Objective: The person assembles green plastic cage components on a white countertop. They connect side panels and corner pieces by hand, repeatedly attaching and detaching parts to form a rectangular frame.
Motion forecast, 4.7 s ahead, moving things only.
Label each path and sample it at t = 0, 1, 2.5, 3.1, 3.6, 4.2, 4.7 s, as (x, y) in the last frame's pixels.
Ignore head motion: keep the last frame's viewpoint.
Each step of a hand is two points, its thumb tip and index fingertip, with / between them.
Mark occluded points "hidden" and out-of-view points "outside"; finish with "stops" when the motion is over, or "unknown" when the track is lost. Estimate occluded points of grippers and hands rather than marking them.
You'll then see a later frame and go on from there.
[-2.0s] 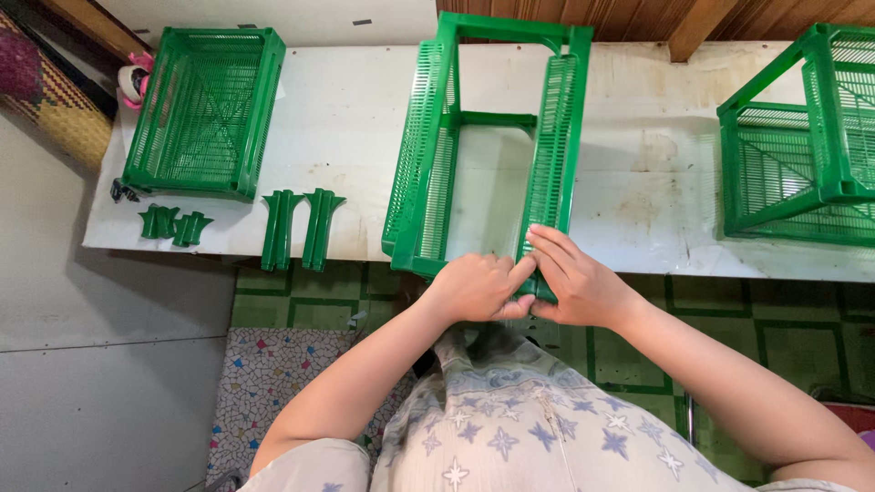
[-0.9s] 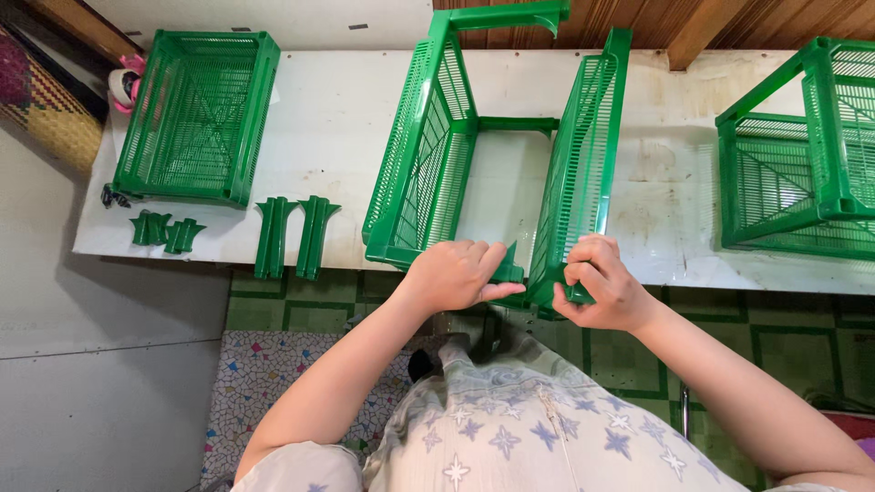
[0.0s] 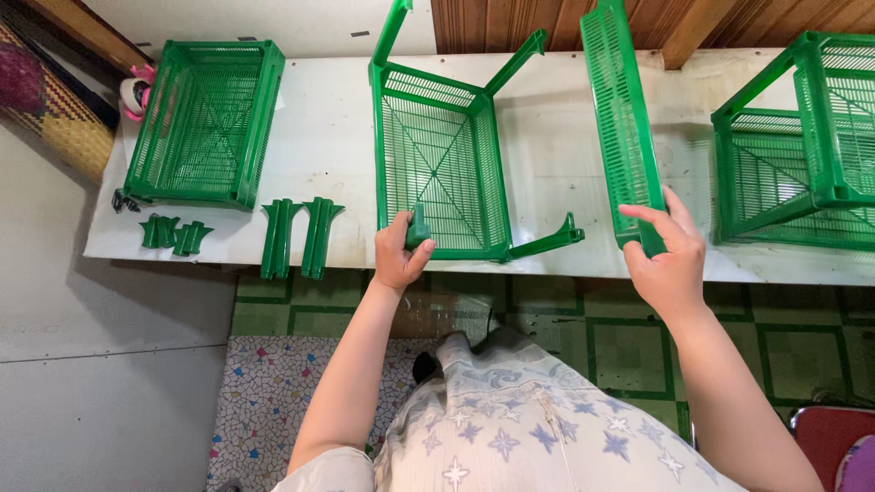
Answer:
green slotted basket tray: (622, 130) (613, 123) (281, 184) (223, 177) (188, 123) (206, 119) (205, 114)
green basket tray with legs: (437, 167) (499, 183) (513, 152) stops
long green plastic leg post: (417, 228) (443, 249) hidden (376, 237) stops
left hand: (434, 239)/(417, 220) (453, 269)/(435, 229) (233, 269)/(213, 225) (131, 271)/(169, 238) (176, 295)/(207, 268) (197, 306)/(221, 283) (191, 301)/(218, 278)
right hand: (636, 241)/(628, 205) (589, 267)/(563, 246) (399, 197)/(408, 169) (324, 202)/(331, 198) (255, 164)/(267, 160) (252, 158)/(268, 154) (248, 169)/(271, 148)

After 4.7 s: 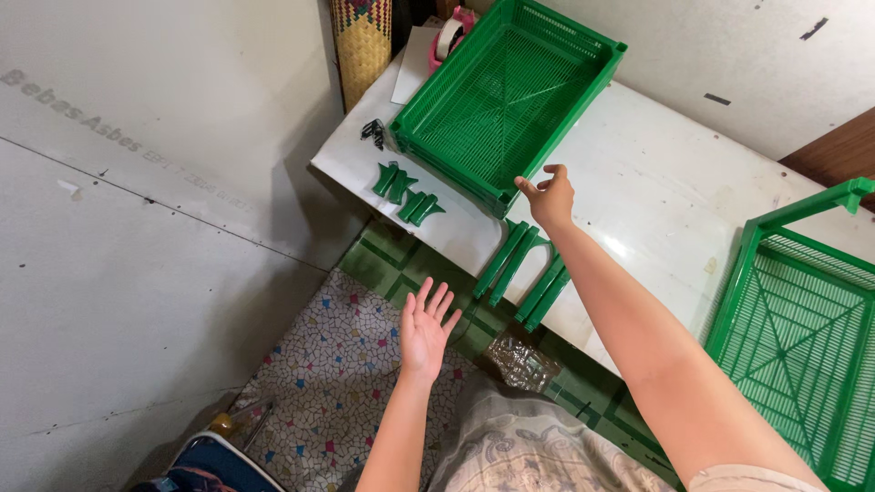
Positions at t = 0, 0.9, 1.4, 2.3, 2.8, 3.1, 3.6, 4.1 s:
green basket tray with legs: (800, 348) (800, 348) (789, 378) (783, 328) (801, 325) (829, 336) (822, 334) (822, 332)
long green plastic leg post: (761, 485) (761, 485) outside outside outside outside outside outside
left hand: (409, 297)/(432, 278) (549, 335)/(567, 313) (655, 416)/(658, 381) outside outside outside outside outside
right hand: (517, 182)/(548, 172) (684, 418)/(712, 384) outside outside outside outside outside outside

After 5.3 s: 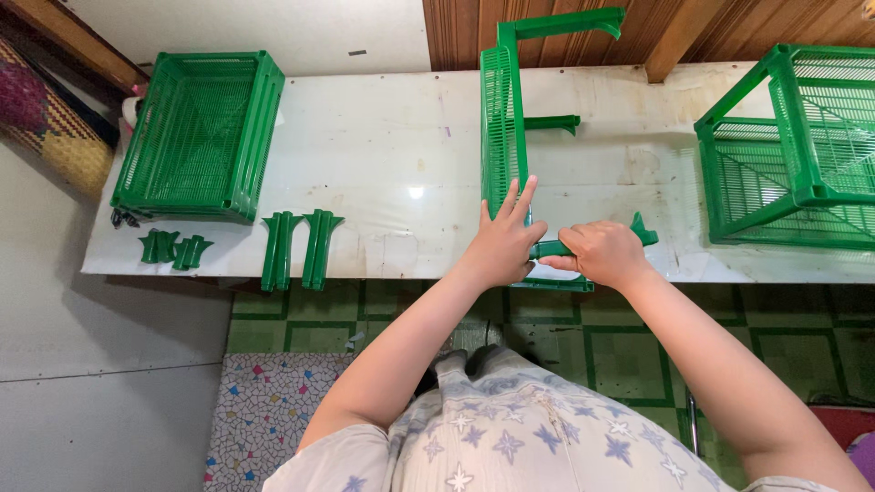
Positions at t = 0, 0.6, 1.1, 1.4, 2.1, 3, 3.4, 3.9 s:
long green plastic leg post: (592, 243) (601, 254) (592, 255) (603, 271) (599, 220) (378, 190) (363, 222) (374, 232)
left hand: (528, 266)/(535, 235) (526, 261)/(533, 235) (527, 258)/(533, 234) (526, 258)/(530, 234) (525, 244)/(519, 194) (368, 240)/(375, 232) (362, 250)/(362, 252) (375, 262)/(369, 262)
right hand: (543, 261)/(580, 249) (543, 268)/(583, 257) (540, 266)/(578, 259) (545, 269)/(585, 269) (555, 260)/(551, 240) (437, 268)/(424, 239) (427, 269)/(416, 238) (428, 267)/(419, 235)

